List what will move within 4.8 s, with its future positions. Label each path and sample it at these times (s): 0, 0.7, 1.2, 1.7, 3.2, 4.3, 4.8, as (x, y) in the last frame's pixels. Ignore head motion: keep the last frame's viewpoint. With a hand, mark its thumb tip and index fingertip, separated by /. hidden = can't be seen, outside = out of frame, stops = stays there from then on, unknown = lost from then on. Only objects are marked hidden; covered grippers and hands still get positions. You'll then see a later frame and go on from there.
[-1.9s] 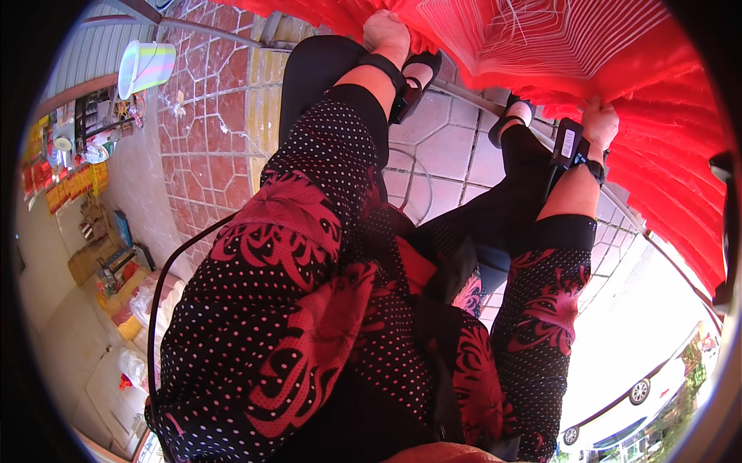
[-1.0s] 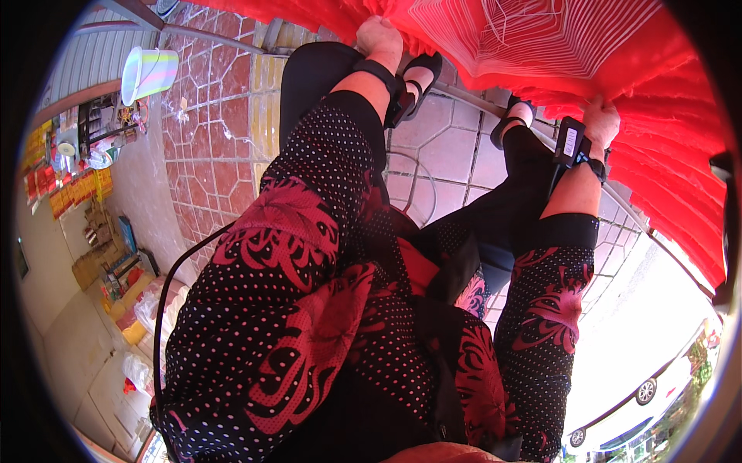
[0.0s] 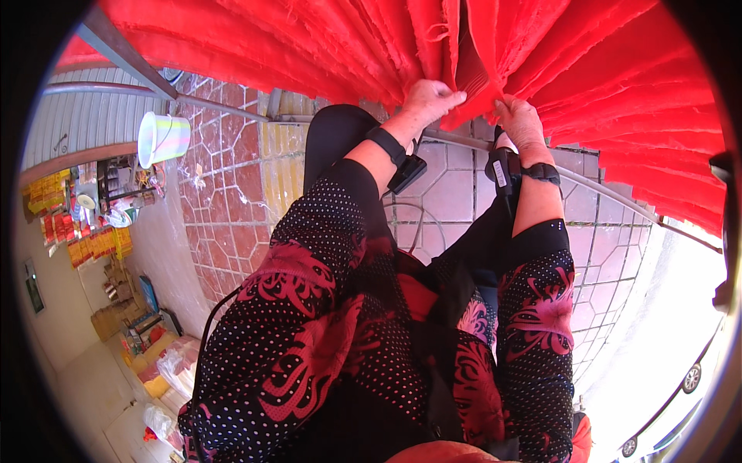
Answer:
red folded fabric piece with white threads: (473, 52) (470, 27) outside outside outside outside outside
left hand: (464, 98)/(451, 104) (422, 48)/(423, 54) (444, 53)/(445, 58) (426, 47)/(430, 53) (435, 32)/(419, 20) (465, 46)/(461, 48) (461, 38)/(457, 29)
right hand: (496, 102)/(496, 99) (487, 100)/(492, 97) (469, 42)/(500, 27) (515, 39)/(519, 38) (518, 5)/(528, 15) outside (474, 9)/(482, 25)

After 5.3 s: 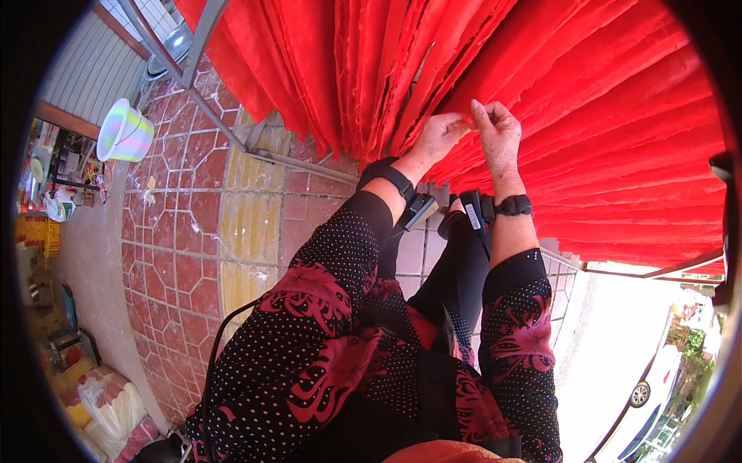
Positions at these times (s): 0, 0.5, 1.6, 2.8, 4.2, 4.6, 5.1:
red folded fabric piece with white threads: (487, 93) (482, 93) (477, 92) (507, 12) outside stops
left hand: (471, 126)/(471, 123) (460, 119)/(458, 118) (456, 115)/(457, 111) (490, 52)/(480, 58) unknown
right hand: (472, 104)/(475, 115) (465, 111)/(471, 107) (463, 116)/(463, 116) (476, 72)/(479, 73) unknown

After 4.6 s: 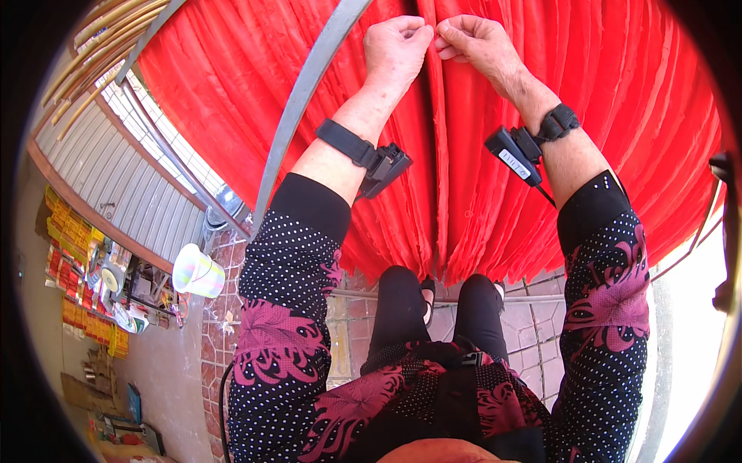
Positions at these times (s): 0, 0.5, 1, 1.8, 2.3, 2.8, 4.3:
red folded fabric piece with white threads: (437, 93) (435, 95) (439, 94) (441, 94) (436, 96) (436, 106) (435, 114)
left hand: (431, 30)/(421, 21) (423, 32)/(423, 26) (430, 34)/(428, 26) (425, 33)/(430, 32) (400, 31)/(401, 28) (421, 45)/(421, 39) (416, 79)/(412, 72)
right hand: (440, 26)/(434, 30) (428, 38)/(431, 36) (437, 34)/(433, 38) (446, 33)/(441, 39) (461, 30)/(452, 35) (427, 52)/(435, 44) (452, 64)/(453, 67)

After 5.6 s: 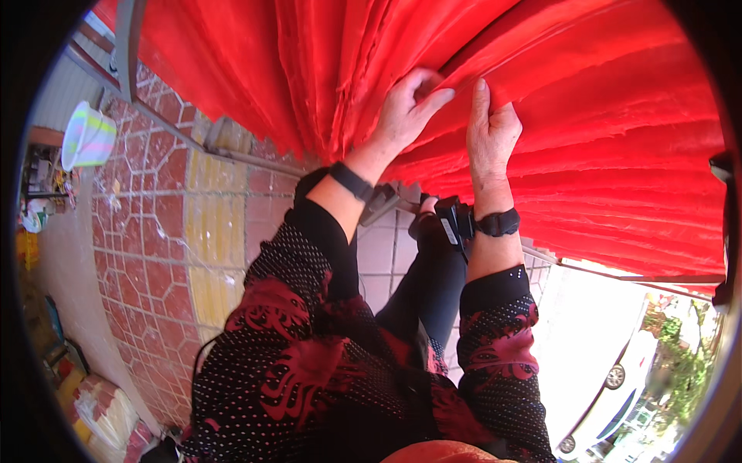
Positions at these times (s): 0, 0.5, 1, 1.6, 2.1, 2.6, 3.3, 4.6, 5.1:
red folded fabric piece with white threads: (481, 67) (472, 82) (472, 88) (458, 89) (454, 97) (451, 101) (445, 112) (442, 120) (440, 116)
left hand: (446, 89)/(441, 86) (432, 66)/(437, 70) (431, 90)/(428, 82) (396, 81)/(386, 79) (389, 97)/(380, 91) (390, 106)/(382, 99) (359, 96)/(354, 97) (347, 96)/(338, 97) (367, 103)/(356, 113)
right hand: (479, 85)/(480, 88) (487, 105)/(485, 106) (475, 119)/(473, 128) (477, 131)/(472, 146) (475, 134)/(469, 149) (467, 141)/(464, 154) (495, 154)/(488, 162) (504, 162)/(495, 170) (475, 168)/(468, 177)

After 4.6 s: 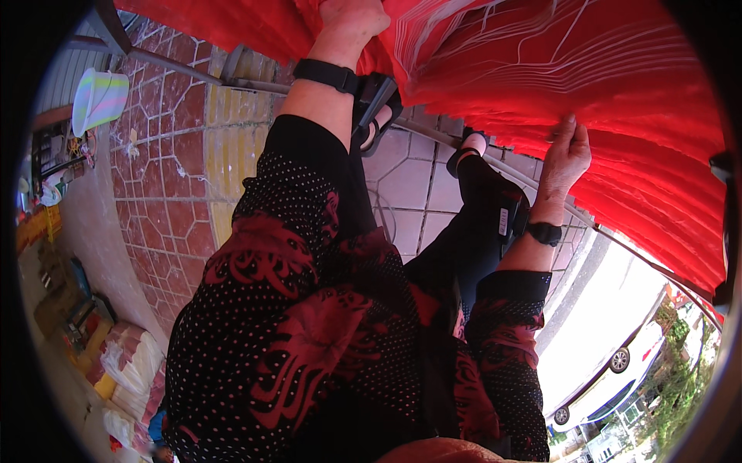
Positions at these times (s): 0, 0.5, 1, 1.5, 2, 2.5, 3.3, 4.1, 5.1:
red folded fabric piece with white threads: (499, 52) (496, 47) (520, 2) hidden hidden hidden hidden hidden hidden
left hand: (379, 17)/(369, 17) (404, 25)/(391, 35) (455, 50)/(441, 57) unknown
right hand: (570, 117)/(557, 123) (535, 117)/(525, 126) (499, 109)/(494, 118) (501, 82)/(500, 83) (553, 47)/(555, 37) unknown

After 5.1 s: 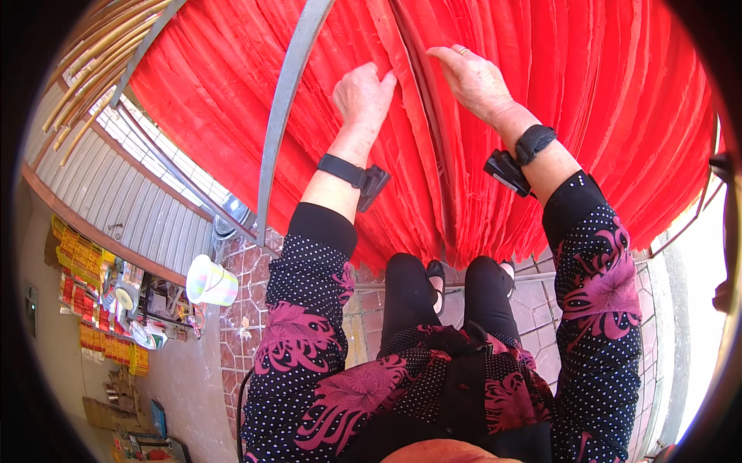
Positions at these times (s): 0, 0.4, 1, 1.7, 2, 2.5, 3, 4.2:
red folded fabric piece with white threads: (427, 104) (425, 112) (402, 124) (401, 99) hidden hidden hidden hidden
red folded fabric piece with white threads: hidden hidden (450, 113) (449, 120) (432, 97) (411, 110) (409, 109) (438, 115)
left hand: (391, 74)/(375, 77) (427, 94)/(419, 96) (393, 101)/(392, 105) (427, 103)/(421, 100) (441, 103)/(439, 100) (385, 59)/(354, 56) (371, 75)/(368, 89) (425, 133)/(418, 132)
right hand: (445, 63)/(431, 46) (422, 74)/(429, 65) (447, 71)/(452, 73) (447, 73)/(421, 46) (420, 53)/(428, 47) (429, 53)/(433, 46) (430, 57)/(434, 52) (438, 124)/(444, 120)

